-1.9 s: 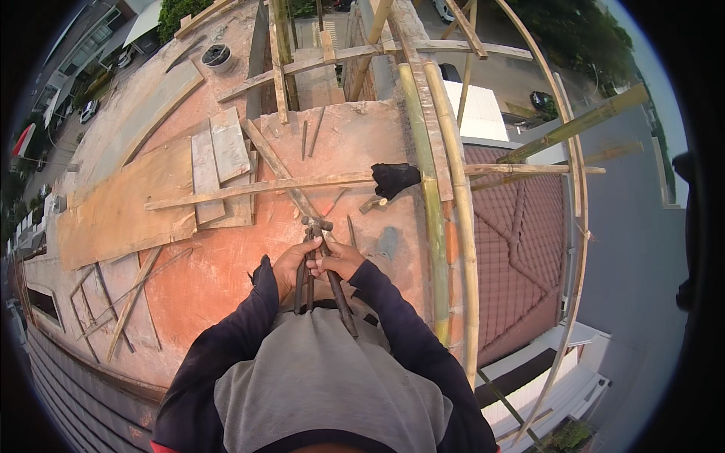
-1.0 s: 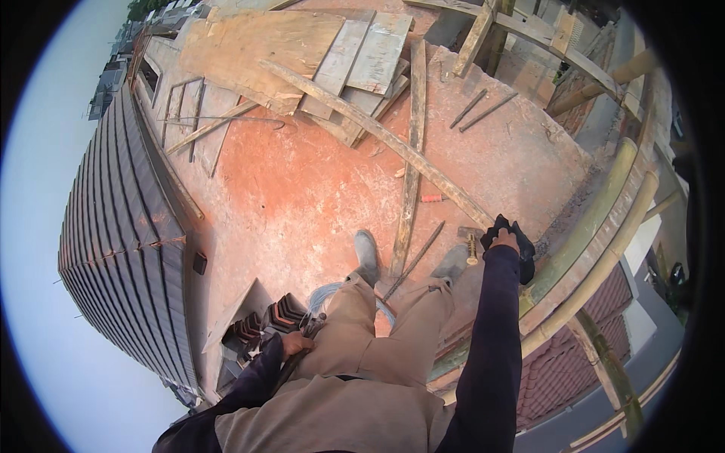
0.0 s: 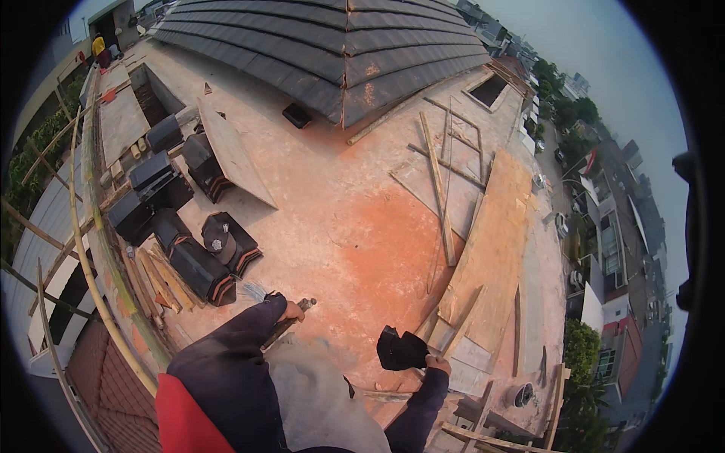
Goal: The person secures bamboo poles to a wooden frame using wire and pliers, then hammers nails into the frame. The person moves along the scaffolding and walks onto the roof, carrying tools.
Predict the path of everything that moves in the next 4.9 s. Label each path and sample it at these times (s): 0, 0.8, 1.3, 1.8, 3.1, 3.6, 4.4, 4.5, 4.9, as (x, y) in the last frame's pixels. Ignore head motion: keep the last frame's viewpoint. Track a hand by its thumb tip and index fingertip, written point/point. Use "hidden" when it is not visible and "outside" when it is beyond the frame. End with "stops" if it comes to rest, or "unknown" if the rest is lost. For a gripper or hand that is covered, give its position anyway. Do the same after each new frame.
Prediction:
bunch of hammer and metal hand tools: (290, 318) (273, 352) (296, 315) (275, 233) (224, 120) (214, 106) (170, 75) stops
black cloth: (401, 350) (450, 326) (411, 247) (380, 95) (257, 50) (235, 37) (202, 37) (200, 39) (190, 32)
left hand: (304, 322)/(299, 321) (281, 348)/(268, 341) (303, 307)/(301, 311) (280, 225)/(280, 230) (229, 117)/(229, 122) (220, 102)/(219, 107) (173, 74)/(173, 76) stops
right hand: (430, 355)/(431, 366) (475, 296)/(475, 304) (414, 218)/(418, 224) (449, 74)/(459, 73) (270, 41)/(266, 46) (237, 34)/(236, 39) (208, 31)/(208, 35) (205, 34)/(206, 37) (191, 30)/(191, 33)

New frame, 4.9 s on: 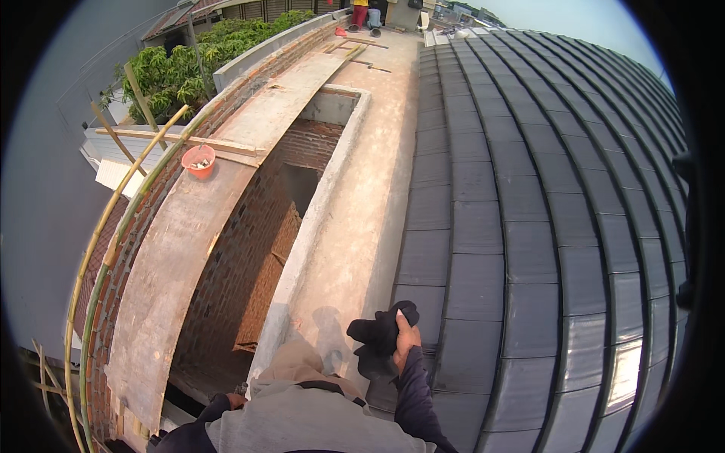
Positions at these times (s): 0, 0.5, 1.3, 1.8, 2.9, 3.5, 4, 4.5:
bunch of hammer and metal hand tools: (239, 394) (274, 276) (327, 168) (346, 111) (363, 76) (376, 52) (383, 41) (388, 33)
black cloth: (382, 337) (400, 235) (427, 124) (423, 90) (413, 49) (417, 38) (418, 35) (434, 16)
left hand: (249, 406)/(246, 405) (286, 281)/(281, 285) (335, 170)/(330, 176) (351, 112)/(345, 117) (369, 76)/(365, 80) (379, 53)/(376, 55) (381, 53)/(379, 56) (390, 33)/(387, 34)
right hand: (400, 313)/(396, 312) (426, 209)/(427, 221) (435, 110)/(434, 119) (432, 81)/(432, 91) (418, 45)/(418, 48) (419, 36)/(419, 39) (422, 33)/(422, 35) (440, 14)/(439, 13)

